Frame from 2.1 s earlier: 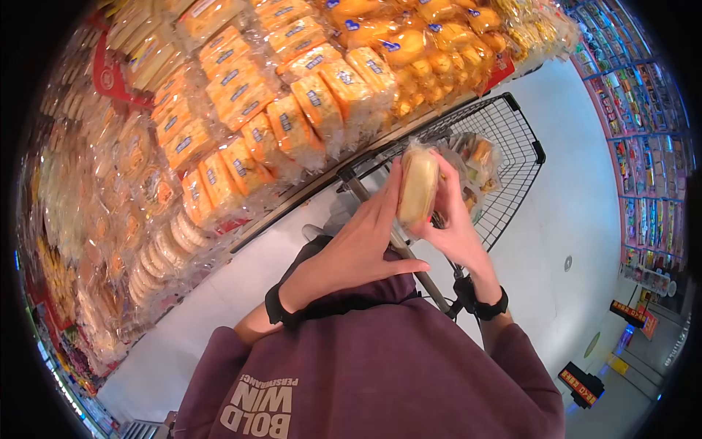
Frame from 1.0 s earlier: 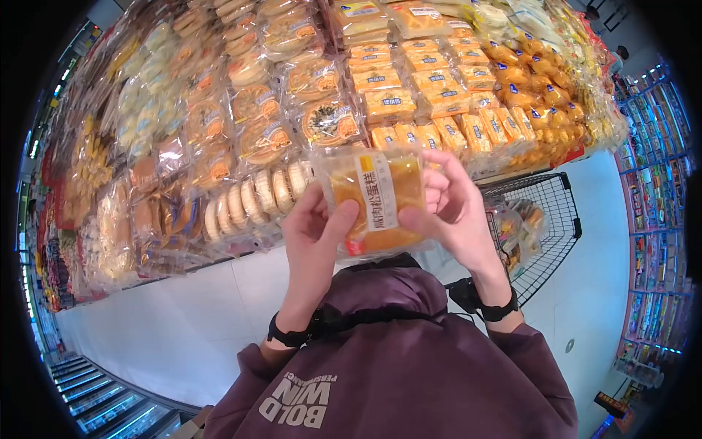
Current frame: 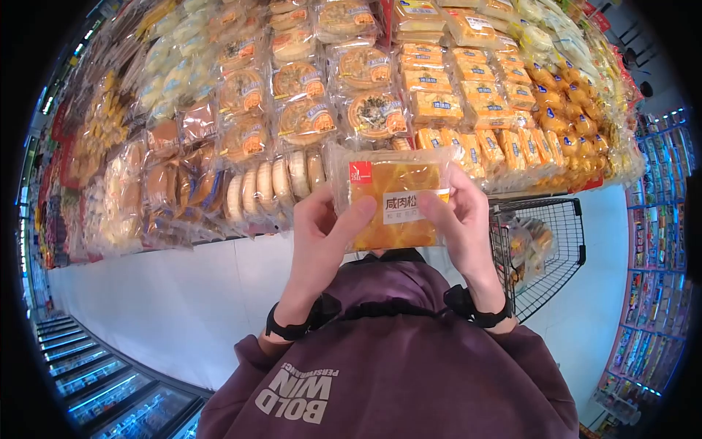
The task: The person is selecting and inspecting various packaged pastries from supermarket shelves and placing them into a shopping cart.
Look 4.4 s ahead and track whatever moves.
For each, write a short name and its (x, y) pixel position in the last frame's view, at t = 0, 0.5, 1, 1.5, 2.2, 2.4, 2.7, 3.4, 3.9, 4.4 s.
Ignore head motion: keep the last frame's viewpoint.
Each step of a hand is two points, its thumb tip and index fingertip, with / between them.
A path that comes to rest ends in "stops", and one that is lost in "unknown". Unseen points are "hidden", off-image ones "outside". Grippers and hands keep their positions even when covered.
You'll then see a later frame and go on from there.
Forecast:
packaged square pork floss cake: (394, 201) (398, 194) (411, 199) (408, 211) (400, 206) (401, 214) (401, 216) (400, 183) (405, 190) (408, 178)
left hand: (370, 206)/(371, 186) (385, 209)/(378, 176) (388, 221)/(382, 173) (382, 220)/(380, 176) (394, 218)/(371, 150) (409, 240)/(383, 151) (410, 238)/(384, 155) (400, 212)/(376, 168) (404, 219)/(384, 178) (402, 181)/(387, 155)
right hand: (417, 198)/(416, 172) (420, 191)/(421, 156) (408, 222)/(428, 167) (404, 223)/(421, 173) (429, 188)/(417, 165) (434, 179)/(406, 166) (430, 181)/(402, 168) (411, 211)/(436, 150) (416, 217)/(441, 162) (476, 242)/(480, 242)

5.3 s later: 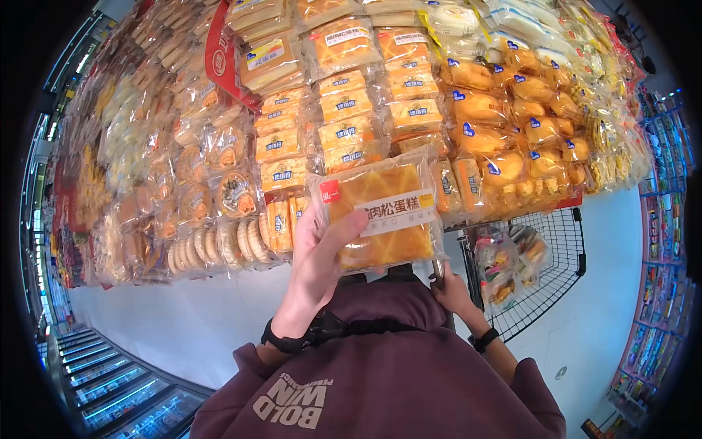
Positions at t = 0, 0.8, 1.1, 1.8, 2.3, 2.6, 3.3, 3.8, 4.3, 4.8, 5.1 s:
packaged square pork floss cake: (380, 215) (463, 204) (470, 207) (437, 198) outside outside stops
black wire shopping cart: (516, 266) (541, 258) (544, 257) (539, 261) (539, 261) (539, 261) (539, 261) (539, 261) (541, 262) (537, 266) (545, 270)
left hand: (358, 218)/(363, 186) (459, 224)/(445, 175) (463, 220)/(454, 184) (435, 208)/(417, 159) (327, 174)/(342, 153) (310, 173)/(324, 157) (354, 224)/(385, 210) (500, 272)/(517, 256) (475, 267)/(489, 257) (476, 263)/(484, 257) (475, 262)/(483, 259)
right hand: (433, 285)/(440, 269) (465, 281)/(475, 259) (475, 277)/(486, 260) (474, 220)/(437, 163) outside outside outside (561, 240)/(554, 256) (488, 273)/(489, 265) (483, 276)/(480, 267) (526, 270)/(524, 267)

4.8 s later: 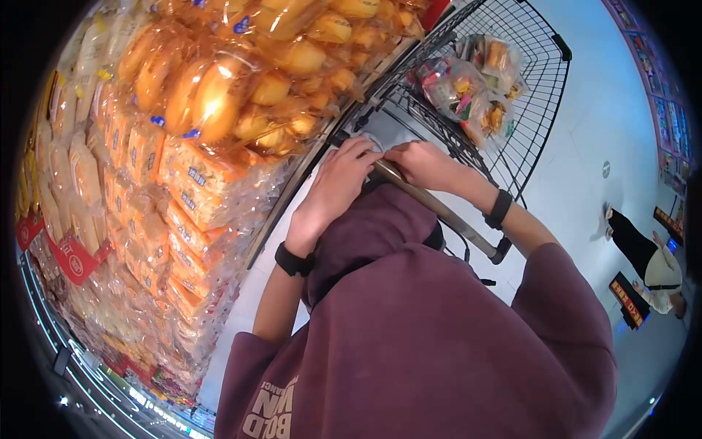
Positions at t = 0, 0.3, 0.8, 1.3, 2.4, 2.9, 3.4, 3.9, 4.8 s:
oval bun in orange wrapper: hidden hidden hidden hidden (329, 137) (211, 204) (201, 211) (205, 208) (215, 214)
black wire shopping cart: (466, 110) (482, 109) (480, 100) (480, 96) (469, 108) stops
left hand: (369, 169)/(377, 153) (367, 170)/(376, 158) (368, 169)/(379, 155) (367, 168)/(381, 154) (317, 207)/(275, 152) (187, 278)/(149, 258) (181, 293)/(127, 272) (205, 284)/(145, 268) (194, 291)/(132, 253)
right hand: (401, 168)/(391, 159) (474, 108)/(471, 105) (479, 119)/(482, 114) (492, 108)/(493, 107) (313, 117)/(299, 50) (174, 262)/(129, 155) (191, 293)/(145, 201) (179, 272)/(144, 212) (183, 292)/(148, 153)

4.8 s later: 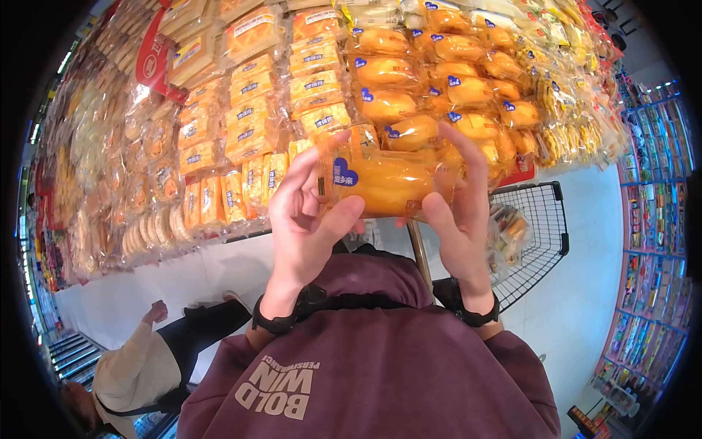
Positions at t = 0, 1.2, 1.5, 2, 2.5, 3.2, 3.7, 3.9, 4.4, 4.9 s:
oval bun in orange wrapper: (386, 183) (402, 182) (403, 52) (387, 34) stops
black wire shopping cart: (505, 241) (505, 241) (505, 241) (505, 241) (505, 241) (501, 243) (491, 254) (481, 259) (471, 273) (521, 277)
left hand: (358, 207)/(333, 136) (390, 206)/(354, 142) (362, 196)/(326, 137) (350, 197)/(336, 154) (360, 207)/(367, 187) (419, 263)/(427, 252) (420, 260)/(426, 250) (413, 259)/(423, 248) (406, 268)/(410, 252) (434, 269)/(445, 258)
right hand: (418, 201)/(438, 131) (417, 206)/(410, 160) (424, 67)/(423, 26) (402, 39)/(399, 11) (420, 91)/(420, 56) (419, 270)/(434, 267) (414, 266)/(435, 273) (411, 264)/(429, 271) (405, 290)/(418, 297) (439, 302)/(441, 309)

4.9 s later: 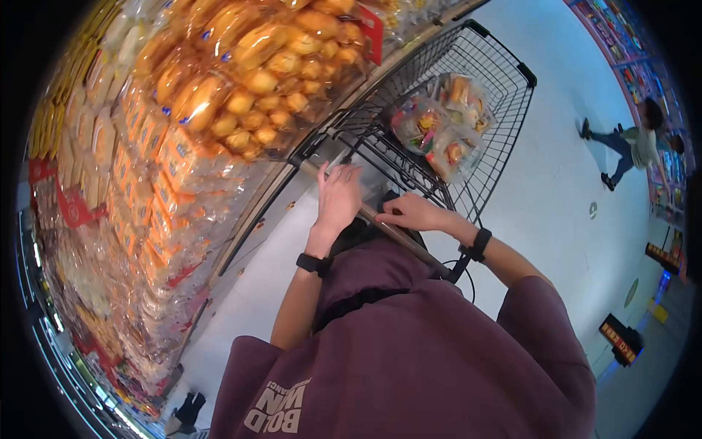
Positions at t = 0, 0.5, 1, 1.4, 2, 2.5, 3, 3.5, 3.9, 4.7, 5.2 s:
packaged round pastry with black sesame: hidden hidden hidden hidden hidden hidden (471, 103) (214, 108) (142, 146) (129, 152) (138, 147)
black wire shopping cart: (439, 137) (452, 107) (451, 89) (436, 80) (427, 78) (408, 85) (315, 94) stops
left hand: (356, 188)/(359, 170) (364, 175)/(374, 165) (366, 171)/(375, 161) (364, 173)/(373, 162) (370, 174)/(373, 162) (378, 172)/(377, 166) (361, 156)/(360, 144) (214, 138)/(216, 109) (137, 169)/(143, 148) (137, 168)/(110, 159) (134, 165)/(122, 154)
right hand: (380, 217)/(395, 222) (457, 146)/(459, 151) (444, 155)/(448, 152) (447, 158)/(445, 147) (457, 142)/(454, 140) (470, 132)/(465, 132) (481, 97)/(476, 102) (214, 108)/(205, 71) (139, 119)/(136, 101) (141, 166)/(119, 126) (148, 104)/(158, 112)

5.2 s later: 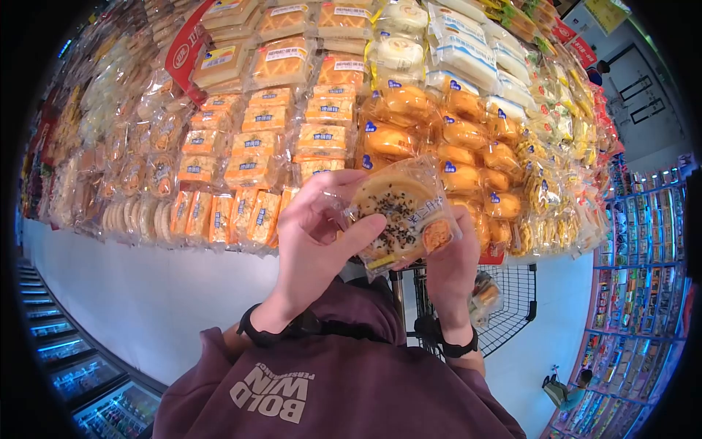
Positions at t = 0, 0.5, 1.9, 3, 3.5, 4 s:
packaged round pastry with black sesame: (397, 215) (405, 222) (555, 231) (560, 234) (497, 284) (232, 376)
black wire shopping cart: (474, 311) (470, 311) (530, 297) (541, 295) (522, 311) (493, 317)
left hand: (378, 222)/(364, 177) (391, 211)/(370, 164) (552, 227)/(538, 189) (558, 233)/(546, 200) (486, 288)/(469, 242) (221, 373)/(209, 346)
right hand: (462, 233)/(436, 221) (394, 300)/(407, 293) (466, 295)/(476, 287) (484, 287)/(496, 284) (476, 285)/(482, 287) (457, 287)/(468, 296)

